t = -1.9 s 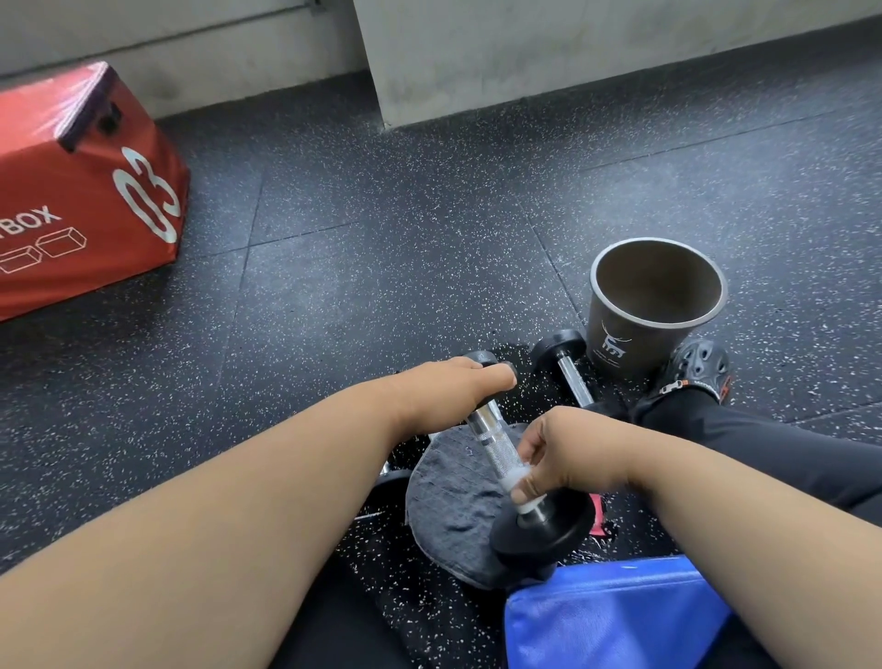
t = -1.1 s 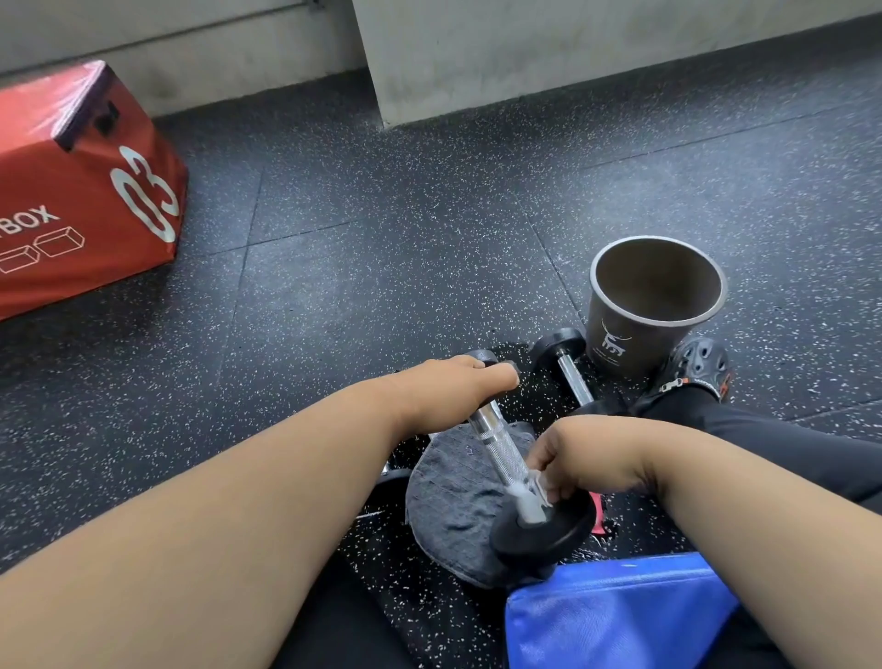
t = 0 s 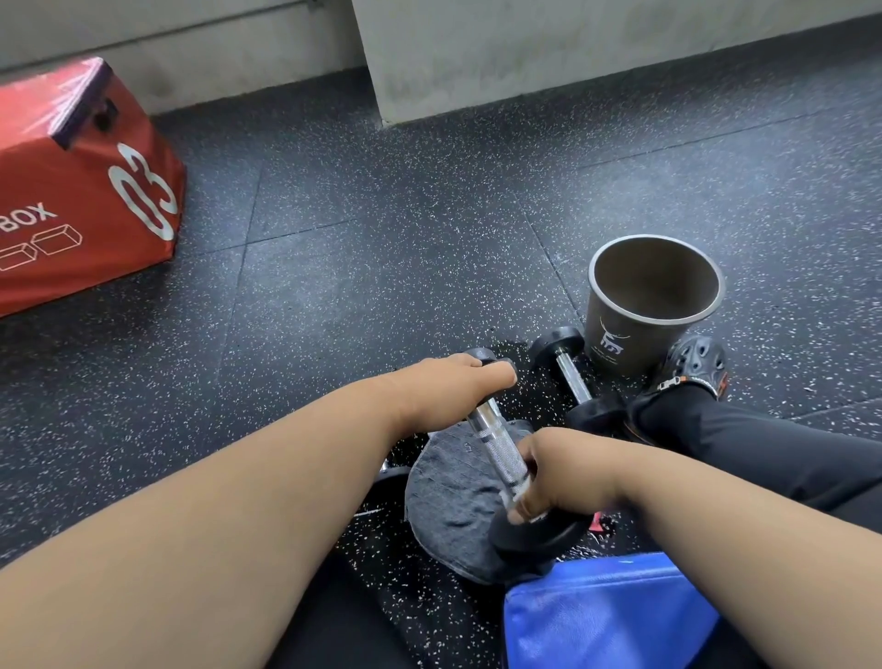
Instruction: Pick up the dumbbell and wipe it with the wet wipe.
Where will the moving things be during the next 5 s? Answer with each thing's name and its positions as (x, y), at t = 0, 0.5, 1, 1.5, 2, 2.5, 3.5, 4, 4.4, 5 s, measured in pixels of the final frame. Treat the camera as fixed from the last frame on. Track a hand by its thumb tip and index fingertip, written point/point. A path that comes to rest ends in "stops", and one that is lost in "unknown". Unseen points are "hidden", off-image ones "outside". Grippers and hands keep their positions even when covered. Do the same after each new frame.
small black dumbbell with chrome handle: (503, 452) (503, 450) (502, 452) (503, 454) (503, 453) (503, 454) (499, 456) (500, 462) (480, 453) (292, 440)
white wet wipe: (515, 499) (509, 515) (533, 517) (521, 503) (501, 521) (535, 521) (485, 461) (512, 441) (521, 404) (527, 398)
left hand: (520, 368)/(498, 375) (522, 371)/(501, 371) (519, 372)/(499, 372) (520, 369)/(497, 368) (520, 371)/(499, 372) (520, 374)/(497, 374) (512, 375)/(495, 378) (518, 421)/(490, 374) (436, 411)/(439, 408) (257, 390)/(287, 391)
right hand: (514, 520)/(530, 497) (464, 501)/(499, 493) (527, 521)/(520, 484) (536, 497)/(511, 458) (481, 513)/(485, 482) (527, 521)/(511, 485) (507, 483)/(482, 444) (527, 448)/(488, 421) (537, 399)/(518, 377) (548, 408)/(522, 384)

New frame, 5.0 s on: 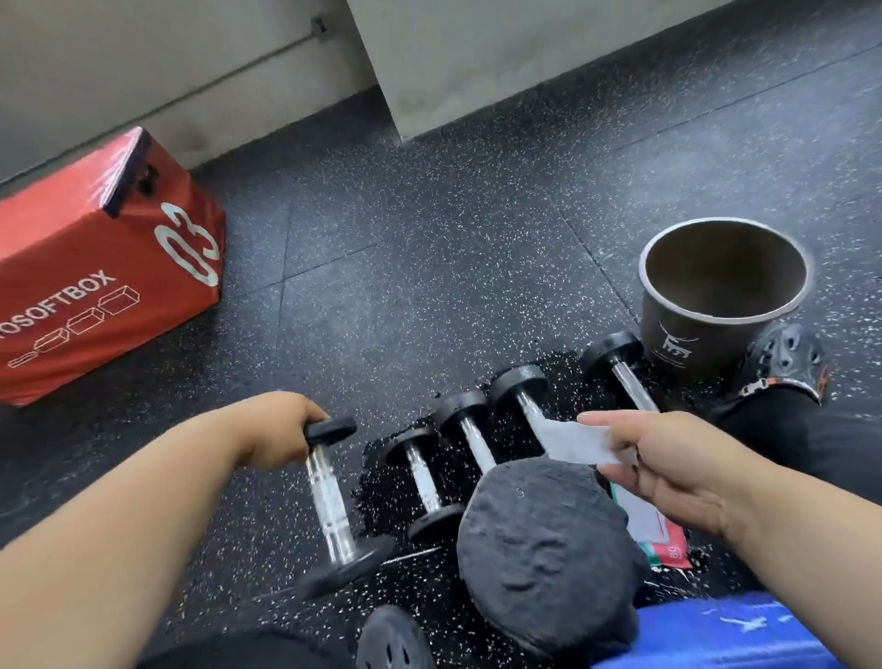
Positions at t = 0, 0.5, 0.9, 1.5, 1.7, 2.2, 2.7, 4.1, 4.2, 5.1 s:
small black dumbbell with chrome handle: (329, 506) (353, 513) (367, 514) (380, 530) stops
small black dumbbell with chrome handle: (423, 479) (423, 479) (423, 479) (423, 479) (423, 493) (413, 479) (426, 444) (543, 512) (544, 513) (540, 524)
white wet wipe: (582, 443) (550, 475) (553, 484) (562, 467) (561, 466) (552, 446) (575, 433) (530, 478) (531, 482) (504, 473)
left hand: (291, 451)/(321, 450) (335, 478)/(357, 481) (346, 477)/(358, 473) (412, 456)/(408, 422) (415, 451)/(413, 439) (395, 438)/(396, 442) (376, 396)/(401, 385) (514, 446)/(537, 429) (509, 452)/(538, 432) (524, 446)/(524, 411)
right hand: (608, 453)/(574, 426) (570, 462)/(540, 451) (572, 471)/(544, 468) (582, 458)/(552, 454) (581, 454)/(553, 449) (555, 450)/(546, 438) (594, 436)/(586, 425) (535, 469)/(533, 452) (529, 467)/(525, 450) (485, 466)/(482, 468)

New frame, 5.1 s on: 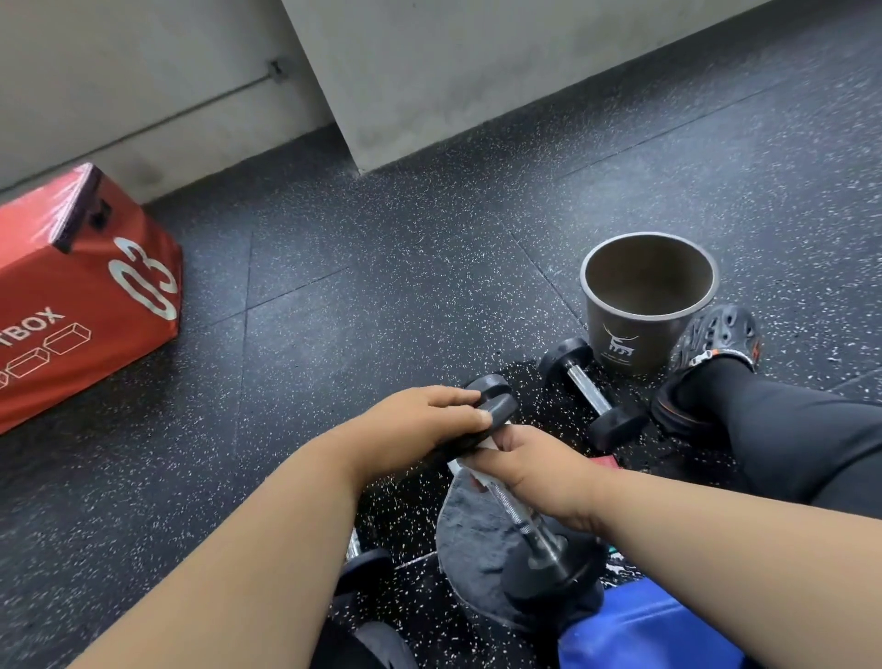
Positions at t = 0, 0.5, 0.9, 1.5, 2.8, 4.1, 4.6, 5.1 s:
small black dumbbell with chrome handle: (511, 502) (519, 498) (530, 500) (523, 496) (514, 491) (522, 499) stops
white wet wipe: (475, 457) (484, 453) (488, 454) (494, 456) (483, 453) (487, 455) (492, 454) (496, 453)
left hand: (491, 425)/(489, 399) (515, 406)/(527, 432) (540, 410)/(536, 393) (523, 408)/(522, 400) (508, 398)/(510, 425) (517, 401)/(515, 423) (531, 404)/(524, 438) (532, 407)/(525, 418)
right hand: (458, 451)/(455, 455) (474, 463)/(473, 450) (463, 458)/(462, 456) (496, 460)/(467, 452) (490, 447)/(497, 449) (478, 479)/(484, 469) (467, 472)/(472, 463) (465, 489)/(460, 477)

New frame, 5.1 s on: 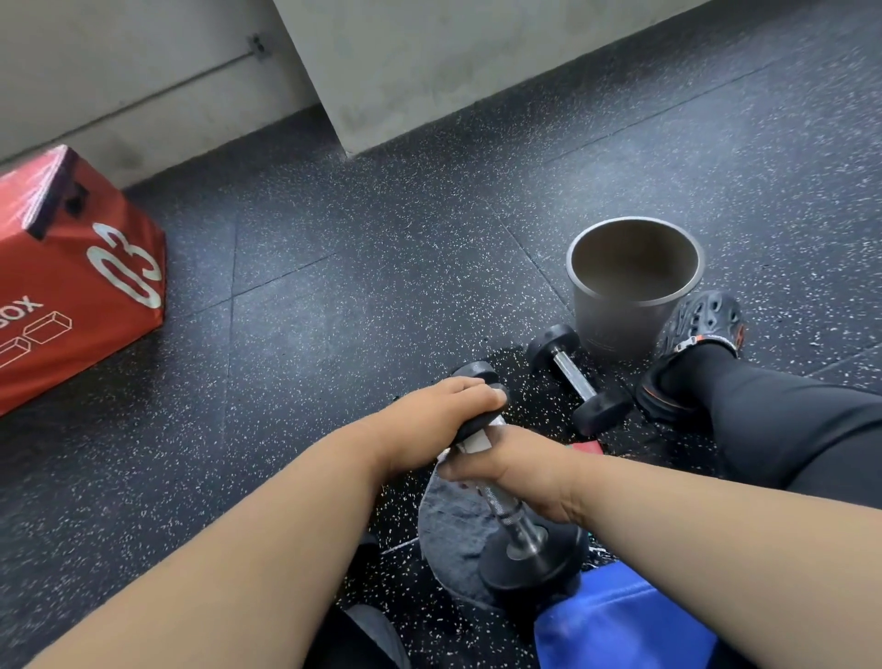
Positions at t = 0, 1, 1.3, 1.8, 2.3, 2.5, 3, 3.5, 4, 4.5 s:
small black dumbbell with chrome handle: (499, 494) (519, 499) (514, 494) (513, 488) (520, 495) (521, 496) (526, 495) (522, 493) (518, 492) (504, 481)
white wet wipe: (473, 441) (486, 461) (500, 481) (512, 494) (497, 467) (496, 466) (512, 487) (508, 482) (492, 457) (506, 482)
left hand: (507, 396)/(501, 407) (514, 387)/(495, 431) (509, 384)/(497, 423) (496, 384)/(482, 423) (491, 393)/(491, 418) (481, 401)/(489, 406) (526, 384)/(502, 413) (535, 382)/(496, 394) (525, 389)/(505, 433) (526, 376)/(493, 416)
right hand: (441, 478)/(436, 466) (467, 487)/(478, 476) (493, 518)/(498, 505) (510, 534)/(516, 514) (481, 501)/(500, 479) (472, 493)/(495, 468) (511, 527)/(516, 510) (497, 541)/(498, 510) (459, 494)/(464, 456) (502, 528)/(515, 506)

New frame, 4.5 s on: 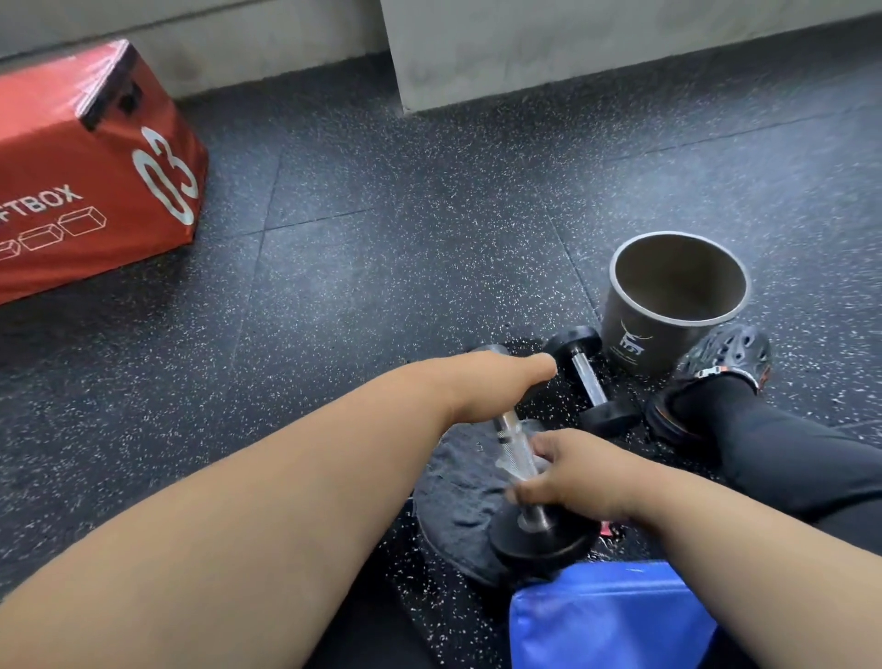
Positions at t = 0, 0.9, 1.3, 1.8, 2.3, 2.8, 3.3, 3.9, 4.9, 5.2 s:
white wet wipe: (517, 462) (531, 509) (520, 465) (518, 476) (520, 475) (525, 493) (519, 500) (534, 506) (528, 506) (527, 510)
left hand: (565, 364)/(518, 397) (554, 383)/(542, 386) (575, 370)/(521, 400) (551, 356)/(530, 395) (545, 356)/(523, 386) (549, 356)/(527, 394) (555, 360)/(530, 396) (549, 359)/(519, 393) (550, 360)/(528, 396) (561, 364)/(536, 398)
right hand: (506, 503)/(519, 486) (516, 511)/(544, 515) (506, 486)/(547, 494) (542, 494)/(541, 503) (513, 494)/(551, 476) (515, 513)/(546, 495) (467, 495)/(486, 455) (523, 519)/(550, 494) (523, 509)/(553, 478) (537, 513)/(534, 462)

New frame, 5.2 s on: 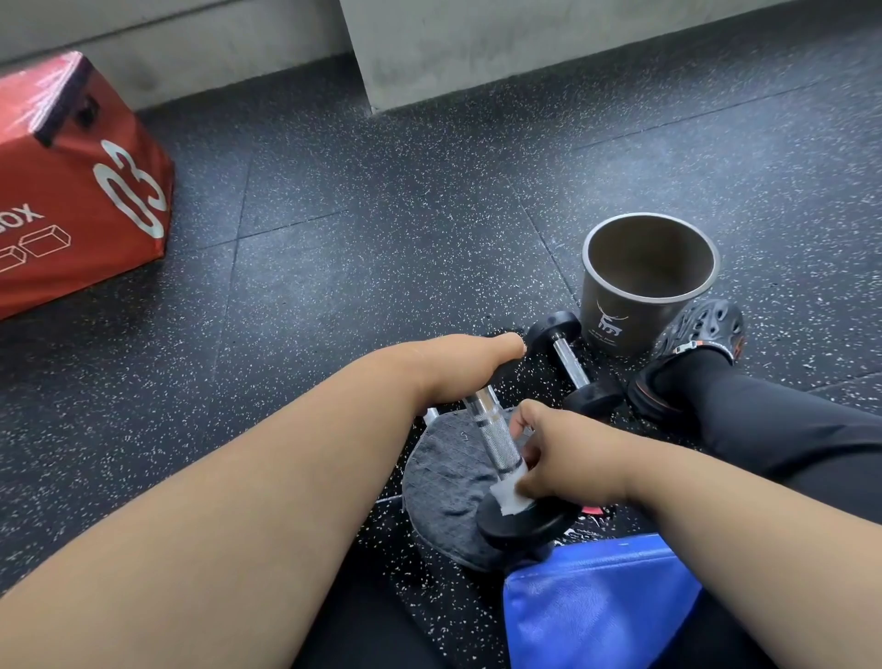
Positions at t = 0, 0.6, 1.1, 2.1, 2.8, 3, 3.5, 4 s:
white wet wipe: (511, 492) (508, 492) (510, 504) (520, 494) (505, 493) (506, 492) (509, 491) (508, 448)
left hand: (533, 344)/(513, 381) (522, 343)/(498, 382) (527, 346)/(496, 385) (522, 346)/(494, 385) (522, 345)/(504, 385) (524, 347)/(507, 383) (522, 348)/(481, 384) (517, 345)/(476, 382)
right hand: (521, 494)/(516, 445) (511, 502)/(469, 446) (478, 490)/(481, 471) (538, 486)/(515, 451) (510, 484)/(507, 429) (517, 502)/(494, 451) (512, 505)/(467, 447) (510, 480)/(486, 424)

